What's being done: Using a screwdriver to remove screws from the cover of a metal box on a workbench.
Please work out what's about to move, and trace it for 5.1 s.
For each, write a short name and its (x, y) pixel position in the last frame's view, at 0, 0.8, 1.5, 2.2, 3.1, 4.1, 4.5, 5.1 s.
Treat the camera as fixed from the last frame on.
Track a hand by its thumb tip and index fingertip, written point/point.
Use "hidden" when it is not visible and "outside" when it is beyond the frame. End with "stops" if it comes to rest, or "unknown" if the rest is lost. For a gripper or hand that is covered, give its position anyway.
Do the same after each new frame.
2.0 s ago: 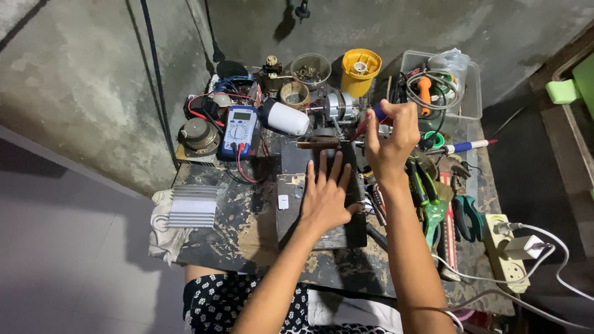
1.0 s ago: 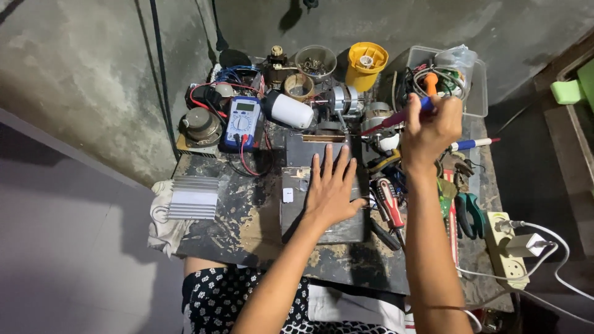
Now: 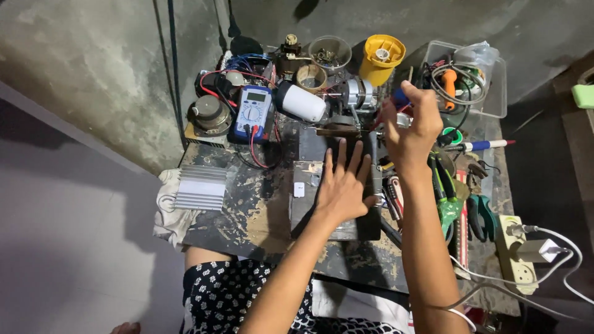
red and blue screwdriver: (390, 106) (441, 205) (431, 177) (434, 182) (421, 174) (404, 155) (412, 153) (425, 156)
right hand: (389, 99)/(406, 84) (458, 205)/(492, 209) (443, 179)/(481, 182) (446, 183)/(482, 186) (410, 175)/(450, 170) (409, 154)/(414, 136) (437, 146)/(430, 133) (441, 150)/(460, 144)

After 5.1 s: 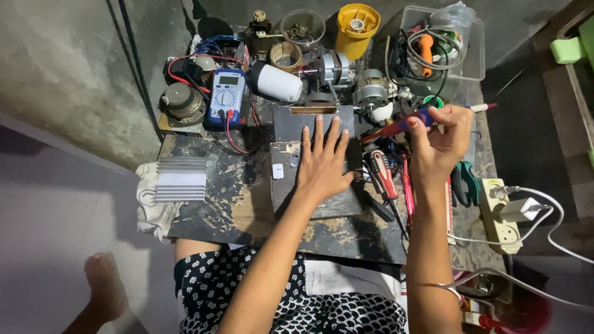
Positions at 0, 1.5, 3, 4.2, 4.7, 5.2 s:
left hand: (355, 174)/(346, 132) (353, 148)/(354, 144) (356, 145)/(354, 144) (356, 148)/(359, 142) (359, 144)/(357, 143) (359, 143)/(357, 143)
right hand: (416, 117)/(435, 109) (418, 122)/(441, 110) (418, 128)/(429, 113) (412, 127)/(425, 115) (403, 132)/(418, 117) (408, 133)/(427, 121)

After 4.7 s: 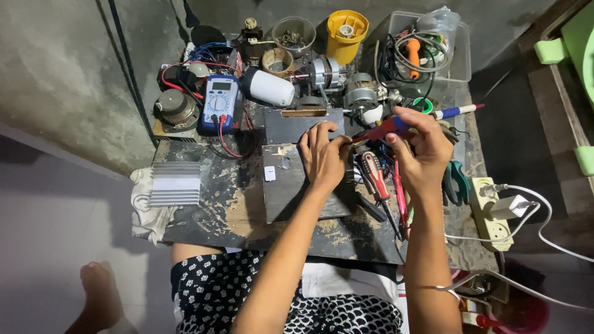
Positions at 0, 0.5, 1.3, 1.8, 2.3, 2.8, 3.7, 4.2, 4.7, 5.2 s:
red and blue screwdriver: (382, 130) (387, 132) (381, 133) (378, 134) (377, 135) (375, 136) (373, 142) (374, 145) (401, 154) (359, 191)
right hand: (388, 130)/(401, 116) (392, 131)/(410, 119) (381, 136)/(399, 119) (379, 133)/(399, 118) (383, 137)/(391, 126) (379, 138)/(388, 126) (374, 148)/(379, 138) (378, 150)/(386, 140) (424, 150)/(437, 140) (340, 191)/(349, 178)

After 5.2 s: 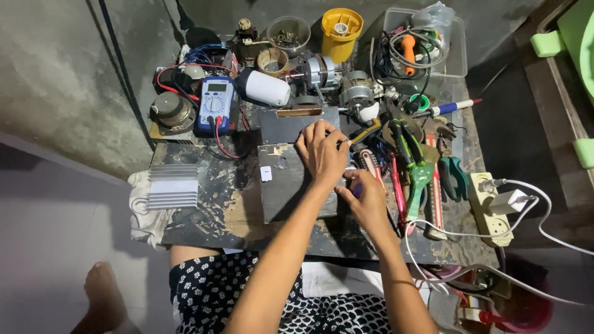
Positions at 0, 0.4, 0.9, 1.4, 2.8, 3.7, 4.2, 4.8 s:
red and blue screwdriver: (356, 189) (356, 190) (355, 188) (355, 187) (356, 187) (357, 190) (357, 187) (398, 167)
left hand: (343, 143)/(341, 144) (346, 141)/(346, 141) (345, 141)/(350, 142) (343, 138)/(347, 140) (304, 138)/(309, 135) (231, 174)/(227, 171) (275, 158)/(258, 144) (287, 169)/(255, 142)
right hand: (337, 189)/(346, 176) (339, 190)/(348, 180) (335, 190)/(344, 182) (336, 190)/(345, 182) (336, 188)/(344, 180) (338, 188)/(346, 183) (338, 190)/(347, 182) (384, 162)/(406, 145)

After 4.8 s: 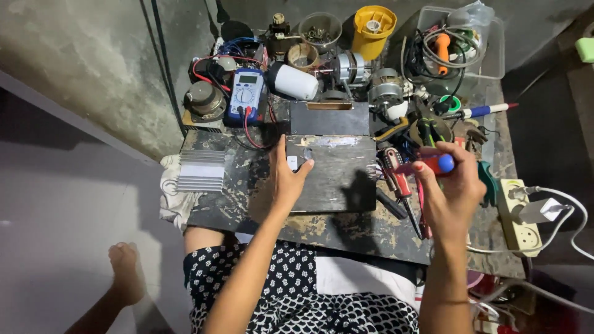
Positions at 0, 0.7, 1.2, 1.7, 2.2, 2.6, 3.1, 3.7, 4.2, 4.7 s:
red and blue screwdriver: (429, 166) (348, 150) (341, 147) (312, 134) (313, 133) (318, 127) (317, 128) (294, 129) (289, 123) (302, 119)
left hand: (312, 163)/(283, 135) (313, 164)/(284, 135) (312, 163)/(284, 135) (313, 161)/(284, 135) (311, 154)/(284, 130) (303, 147)/(277, 120) (306, 146)/(302, 129) (301, 141)/(299, 140) stops
right hand: (414, 160)/(438, 144) (354, 154)/(370, 140) (338, 152)/(352, 134) (315, 136)/(313, 119) (320, 134)/(317, 121) (323, 126)/(323, 112) (322, 127)/(317, 119) (286, 127)/(290, 122) (288, 120)/(278, 113) (298, 119)/(299, 107)

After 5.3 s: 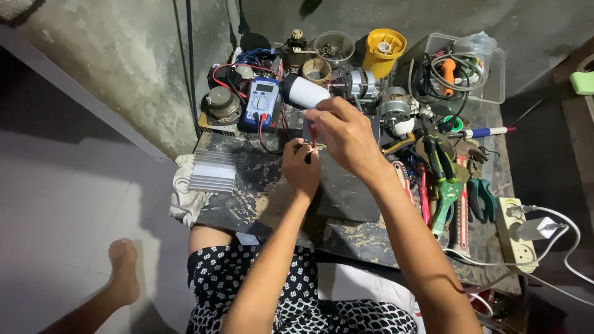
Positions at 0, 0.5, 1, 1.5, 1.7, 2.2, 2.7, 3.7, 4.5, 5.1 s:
right hand: (314, 124)/(307, 117) (317, 128)/(318, 118) (320, 125)/(320, 119) (326, 114)/(320, 110) (313, 126)/(320, 112) (319, 122)/(319, 111) (318, 125)/(312, 116) (310, 131)/(311, 116) (317, 126)/(320, 116) (315, 131)/(307, 125)

